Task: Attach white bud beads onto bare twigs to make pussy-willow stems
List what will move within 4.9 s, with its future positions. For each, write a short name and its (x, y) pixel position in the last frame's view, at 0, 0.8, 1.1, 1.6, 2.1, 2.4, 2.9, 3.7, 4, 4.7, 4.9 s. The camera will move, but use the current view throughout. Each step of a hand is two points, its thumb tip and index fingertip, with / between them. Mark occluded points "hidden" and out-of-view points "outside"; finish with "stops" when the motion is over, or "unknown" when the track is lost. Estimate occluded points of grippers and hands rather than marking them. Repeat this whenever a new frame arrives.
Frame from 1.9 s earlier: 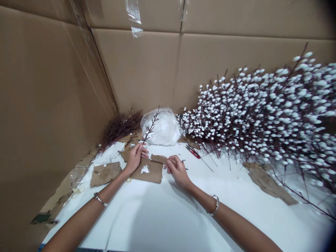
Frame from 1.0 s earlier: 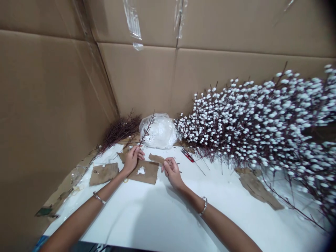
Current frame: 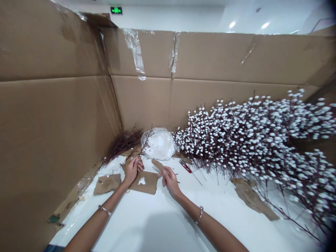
bare brown twig: (145, 143) (146, 144) (147, 145) (153, 110) (156, 108) (158, 108) (159, 110) (163, 111) stops
narrow cardboard strip: (159, 165) (161, 166) (160, 166) (174, 118) (181, 110) (179, 110) (180, 110) (179, 110) (179, 110) stops
left hand: (139, 159)/(141, 157) (139, 161)/(141, 159) (139, 162)/(141, 160) (146, 128)/(149, 128) (145, 125)/(148, 124) (144, 126)/(147, 126) (145, 127)/(147, 127) stops
right hand: (164, 169)/(162, 168) (165, 169)/(162, 169) (164, 169)/(162, 170) (176, 125)/(175, 126) (182, 117)/(181, 119) (181, 117)/(180, 119) (181, 117)/(180, 119) (180, 117)/(179, 119) (181, 117)/(179, 119) (183, 117)/(182, 119) (183, 117)/(182, 119)

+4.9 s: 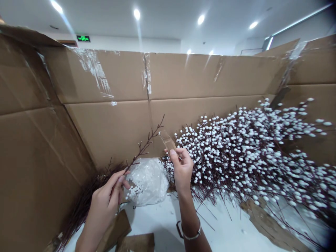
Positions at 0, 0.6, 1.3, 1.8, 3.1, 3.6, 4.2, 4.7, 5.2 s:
narrow cardboard strip: (169, 141) (167, 142) (176, 140) (177, 140) (178, 142) (179, 140) (170, 147) stops
right hand: (172, 151)/(172, 153) (172, 151)/(171, 153) (180, 149)/(179, 151) (180, 150)/(179, 151) (181, 153)/(180, 153) (182, 152)/(180, 153) (176, 157)/(175, 158) stops

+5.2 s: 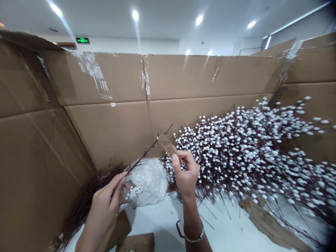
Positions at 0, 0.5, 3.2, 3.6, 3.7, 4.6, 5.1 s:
bare brown twig: (151, 147) (152, 148) (122, 142) (119, 141) (129, 141) (178, 146) (170, 147)
narrow cardboard strip: (168, 146) (169, 146) (149, 246) stops
left hand: (125, 182)/(129, 174) (125, 183)/(129, 175) (95, 195)/(102, 181) (100, 197)/(111, 187) (110, 200)/(121, 192) (144, 182)/(145, 181) (141, 185)/(142, 183)

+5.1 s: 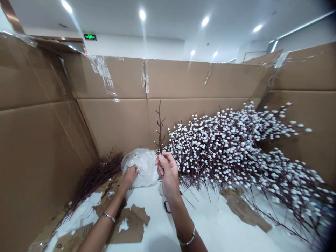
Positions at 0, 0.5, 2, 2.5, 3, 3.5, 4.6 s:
bare brown twig: (160, 134) (156, 139) (140, 147) (140, 146) (140, 147) (138, 149) (150, 146)
white bud bead: hidden (136, 159) (135, 160) (135, 160) (136, 161) (137, 162) (144, 158)
left hand: (138, 172)/(138, 170) (137, 161)/(137, 160) (137, 162)/(136, 158) (138, 162)/(137, 159) (139, 162)/(138, 160) (138, 163)/(138, 161) (140, 168)/(143, 166)
right hand: (160, 155)/(160, 157) (156, 158)/(155, 160) (140, 164)/(142, 169) (142, 165)/(142, 167) (142, 164)/(142, 167) (142, 165)/(141, 167) (147, 162)/(147, 161)

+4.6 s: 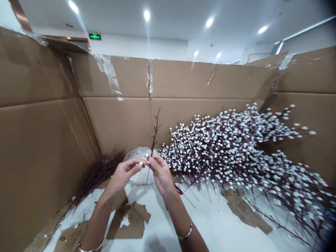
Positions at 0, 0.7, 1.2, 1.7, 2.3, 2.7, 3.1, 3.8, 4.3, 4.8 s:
bare brown twig: (153, 143) (158, 153) (157, 153) (150, 150) (148, 151) (146, 151) (145, 151) (144, 151) (154, 147) (155, 147)
white bud bead: (147, 155) (156, 159) (156, 160) (155, 162) (154, 164) (153, 163) (153, 162) (152, 162) (158, 157) (157, 155)
white bud bead: (143, 165) (146, 166) (149, 166) (140, 159) (143, 161) (142, 162) (142, 162) (147, 158) (150, 155) (150, 155)
left hand: (143, 165)/(146, 163) (148, 168)/(149, 165) (150, 167)/(152, 165) (140, 162)/(145, 158) (142, 164)/(149, 157) (141, 164)/(147, 162) (142, 164)/(148, 160) (143, 163)/(148, 160) (150, 166)/(152, 164) (155, 171)/(154, 174)
right hand: (150, 159)/(150, 158) (156, 158)/(149, 153) (158, 155)/(153, 156) (149, 160)/(146, 166) (149, 162)/(147, 167) (148, 162)/(145, 166) (148, 162)/(144, 166) (148, 161)/(143, 163) (154, 156)/(148, 158) (154, 157)/(152, 153)

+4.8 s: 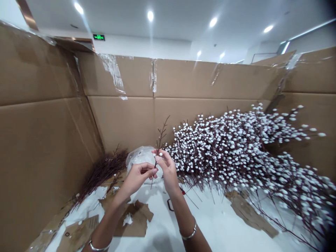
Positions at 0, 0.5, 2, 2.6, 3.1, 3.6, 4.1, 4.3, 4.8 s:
bare brown twig: (159, 146) (168, 154) (155, 152) (155, 151) (156, 151) (156, 151) (157, 151) (161, 149) (160, 149)
white bud bead: hidden hidden (149, 155) (149, 155) (150, 156) (151, 157) (152, 154) (157, 151) hidden
left hand: (159, 170)/(158, 174) (148, 163)/(148, 165) (148, 155)/(147, 154) (149, 156)/(149, 154) (148, 158)/(148, 156) (150, 159)/(149, 157) (148, 156)/(149, 153) (158, 168)/(160, 168) (158, 170)/(157, 172)
right hand: (158, 157)/(155, 152) (168, 152)/(167, 152) (154, 159)/(154, 160) (154, 159)/(156, 162) (155, 159)/(155, 163) (155, 159)/(155, 163) (156, 157)/(155, 160) (159, 156)/(158, 157) (163, 156)/(158, 152)

